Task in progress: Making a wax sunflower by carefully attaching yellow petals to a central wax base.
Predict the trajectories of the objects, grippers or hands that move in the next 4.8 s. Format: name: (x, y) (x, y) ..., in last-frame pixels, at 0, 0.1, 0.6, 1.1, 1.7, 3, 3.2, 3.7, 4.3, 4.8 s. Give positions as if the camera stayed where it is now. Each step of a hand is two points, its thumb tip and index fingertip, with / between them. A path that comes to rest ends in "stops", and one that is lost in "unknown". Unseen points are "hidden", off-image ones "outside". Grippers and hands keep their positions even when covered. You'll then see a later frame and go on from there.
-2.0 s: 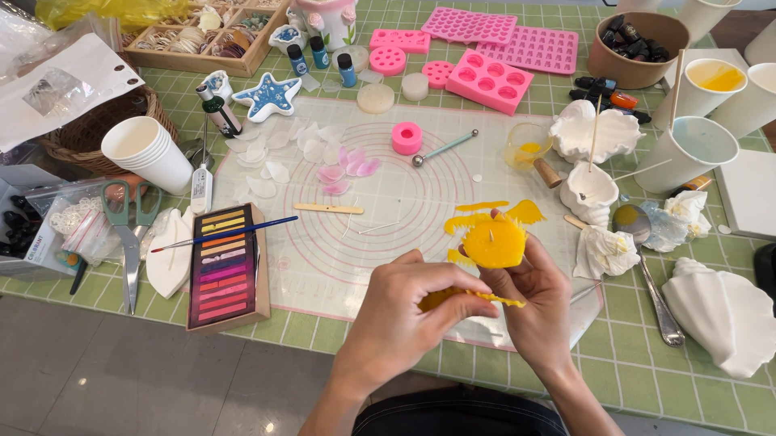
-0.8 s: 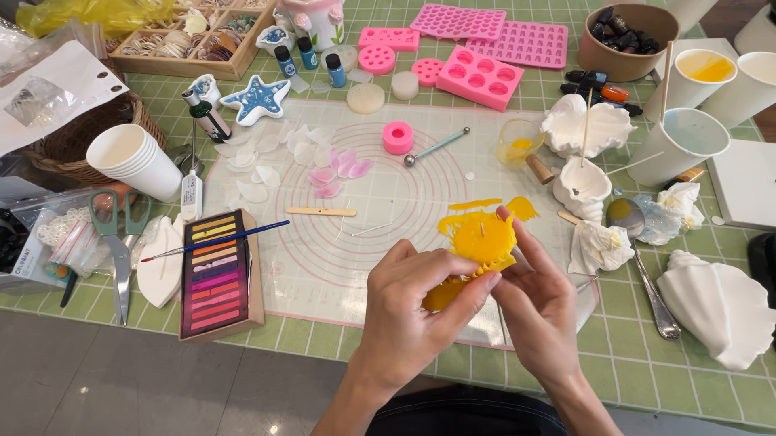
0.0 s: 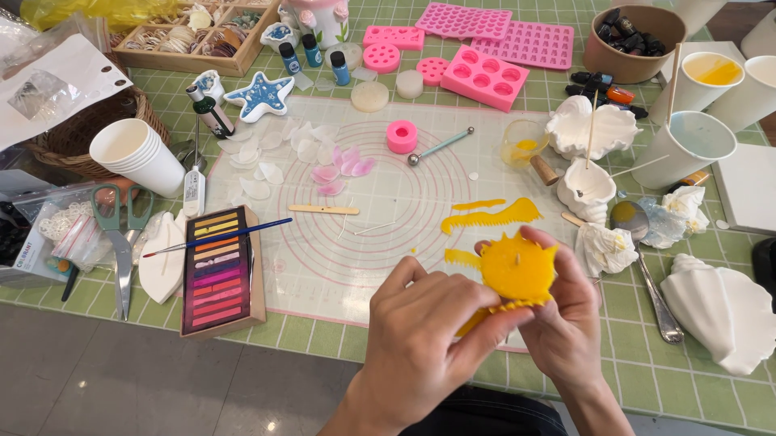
yellow wax flower base on a stick: (518, 269) (526, 277) (538, 319) (521, 324) (517, 307) (535, 269) (538, 260) (539, 254) (535, 259) (539, 265)
fringed yellow wax petal strip: (491, 311) (498, 325) (485, 362) (469, 359) (466, 327) (491, 292) (475, 290) (484, 290) stops
left hand: (528, 317)/(488, 311) (543, 350)/(497, 313) (548, 377)/(483, 344) (532, 377)/(461, 287) (528, 352)/(462, 267) (525, 330)/(471, 248) (519, 310)/(483, 272) (533, 294)/(505, 281) (537, 293)/(494, 279) (557, 302)/(500, 262)
right hand: (539, 297)/(527, 232) (550, 308)/(534, 241) (559, 341)/(545, 279) (552, 342)/(531, 288) (569, 335)/(524, 273) (550, 283)/(531, 234) (568, 278)/(541, 222) (560, 266)/(534, 230) (563, 284)/(530, 265) (560, 276)/(522, 260)

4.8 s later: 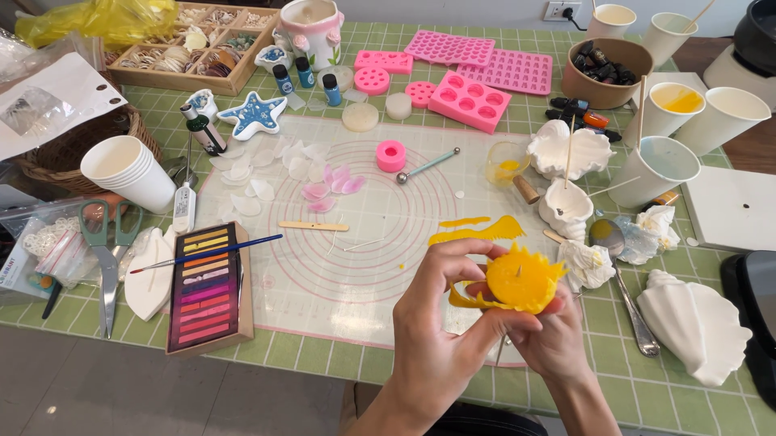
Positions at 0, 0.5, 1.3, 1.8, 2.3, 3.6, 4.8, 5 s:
yellow wax flower base on a stick: (520, 279) (520, 282) (522, 301) (533, 310) (535, 317) (538, 303) (508, 285) (502, 277)
fringed yellow wax petal strip: (467, 302) (472, 305) (494, 329) (470, 317) (487, 318) (488, 334) hidden hidden
left hand: (536, 312)/(482, 275) (539, 324)/(478, 255) (539, 345)/(531, 324) (554, 405)/(541, 337) (549, 370)/(534, 350) (528, 360)/(483, 289) (509, 317)/(498, 303) (506, 308)/(495, 295)
right hand: (541, 291)/(506, 276) (535, 298)/(506, 269) (560, 338)/(516, 290) (535, 347)/(524, 273) (523, 335)/(537, 278) (572, 346)/(527, 271) (542, 312)/(502, 259) (538, 310)/(500, 274)

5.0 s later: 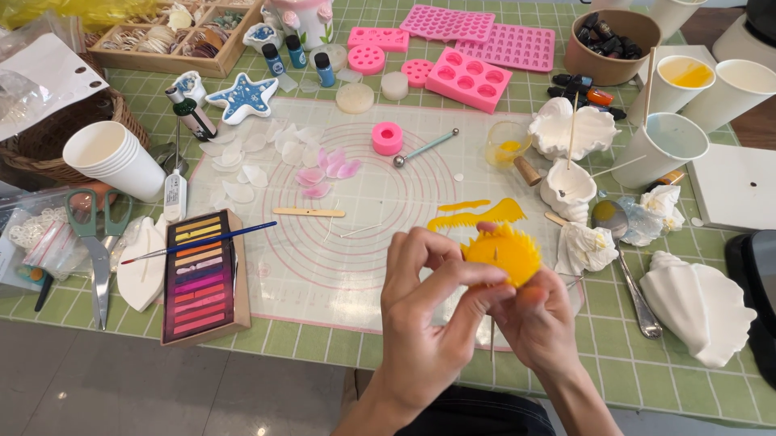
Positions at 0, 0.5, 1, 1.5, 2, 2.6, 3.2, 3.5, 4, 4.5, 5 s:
yellow wax flower base on a stick: (502, 257) (514, 258) (522, 273) (557, 341) (563, 350) (543, 313) (524, 309) (526, 298) (530, 310) (527, 313) (520, 303)
left hand: (506, 289)/(495, 275) (519, 295)/(466, 209) (540, 332)/(495, 210) (577, 415)/(543, 292) (583, 421)/(544, 286) (558, 371)/(508, 261) (489, 290)/(483, 275) (489, 290)/(476, 257) (480, 299)/(483, 286) (472, 298)/(490, 287) (482, 296)/(497, 275)
right hand: (539, 290)/(500, 254) (518, 278)/(494, 231) (529, 290)/(499, 250) (568, 363)/(540, 327) (601, 384)/(547, 305) (573, 351)/(537, 275) (528, 360)/(516, 266) (538, 346)/(513, 276) (572, 351)/(545, 285) (580, 341)/(514, 292) (561, 329)/(508, 299)

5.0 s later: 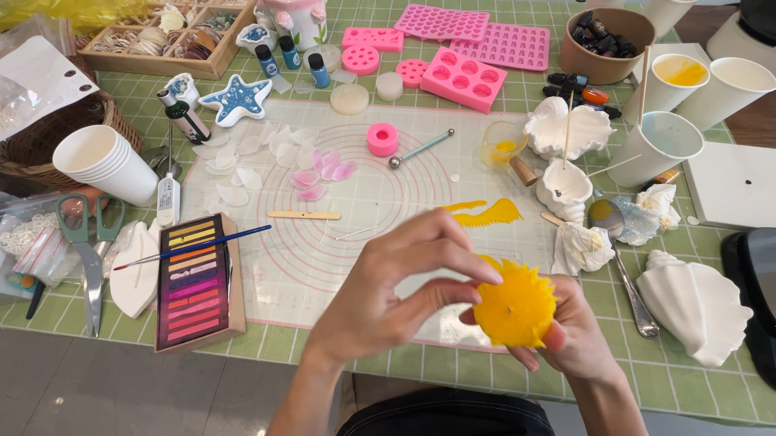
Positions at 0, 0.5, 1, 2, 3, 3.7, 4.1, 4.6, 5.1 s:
yellow wax flower base on a stick: (514, 306) (511, 280) (501, 239) (500, 249) (539, 358) (535, 346) (531, 316) (513, 309) (509, 290)
left hand: (474, 301)/(489, 280) (520, 329)/(506, 297) (484, 266)/(457, 204) (504, 280)/(446, 215) (525, 432)/(523, 394) (543, 422)/(530, 388) (548, 408)/(532, 357) (503, 280)/(520, 251) (507, 249)/(529, 223)
right hand: (556, 332)/(502, 302) (544, 312)/(500, 279) (534, 256)/(480, 253) (535, 265)/(485, 259) (544, 351)/(545, 312) (544, 368)/(562, 306) (529, 330)/(560, 268) (528, 339)/(505, 278) (545, 308)/(502, 296)

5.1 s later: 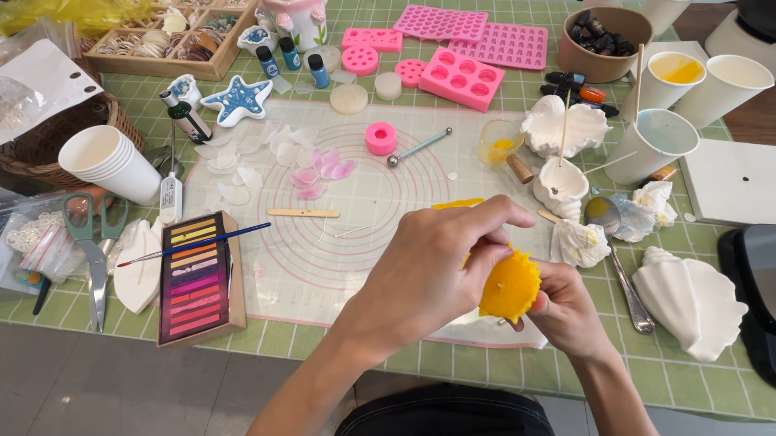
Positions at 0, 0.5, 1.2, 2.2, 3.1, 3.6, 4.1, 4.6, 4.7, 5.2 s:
yellow wax flower base on a stick: (507, 286) (522, 242) (499, 238) (507, 233) (507, 221) (494, 212) (489, 212) (491, 216) stops
left hand: (503, 245)/(524, 219) (511, 301)/(484, 185) (500, 279)/(465, 176) (515, 272)/(456, 177) (498, 249)/(451, 162) (490, 237)/(447, 163) (465, 228)/(433, 158) (493, 245)/(440, 165) (497, 247)/(440, 162) (497, 244)/(444, 157)
right hand: (543, 303)/(500, 292) (560, 260)/(504, 243) (517, 257)/(493, 256) (527, 260)/(499, 252) (549, 235)/(500, 229) (503, 235)/(496, 207) (517, 233)/(511, 198) (501, 239)/(493, 214) stops

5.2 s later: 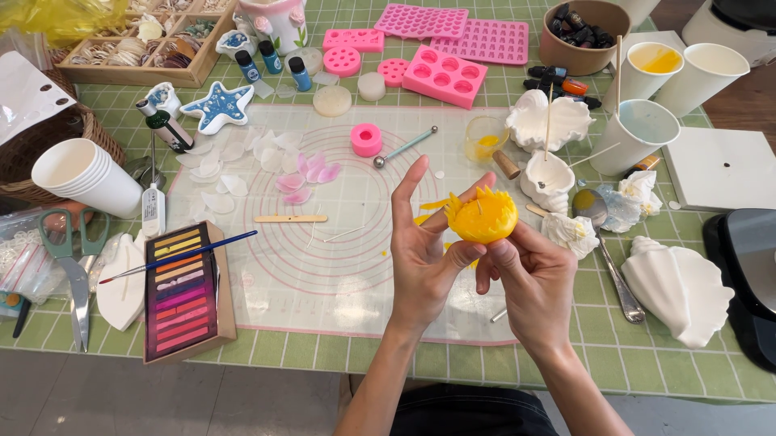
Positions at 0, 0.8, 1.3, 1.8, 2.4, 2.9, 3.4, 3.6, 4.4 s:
yellow wax flower base on a stick: (483, 217) (487, 218) (486, 217) (494, 226) (484, 201) (491, 131) (505, 159) (511, 170) (491, 148)
left hand: (484, 249)/(427, 161) (480, 244)/(426, 165) (472, 266)/(432, 162) (487, 257)/(438, 171) (450, 208)/(446, 155) (473, 143)/(478, 118) (480, 184)/(478, 154) (481, 185)/(470, 150) (488, 172)/(483, 163)
right hand: (494, 239)/(481, 219) (498, 241)/(506, 207) (499, 242)/(510, 212) (495, 250)/(501, 221) (495, 225)/(498, 182) (500, 151)/(494, 127) (511, 186)/(520, 146) (517, 188)/(521, 157) (503, 176)/(521, 140)

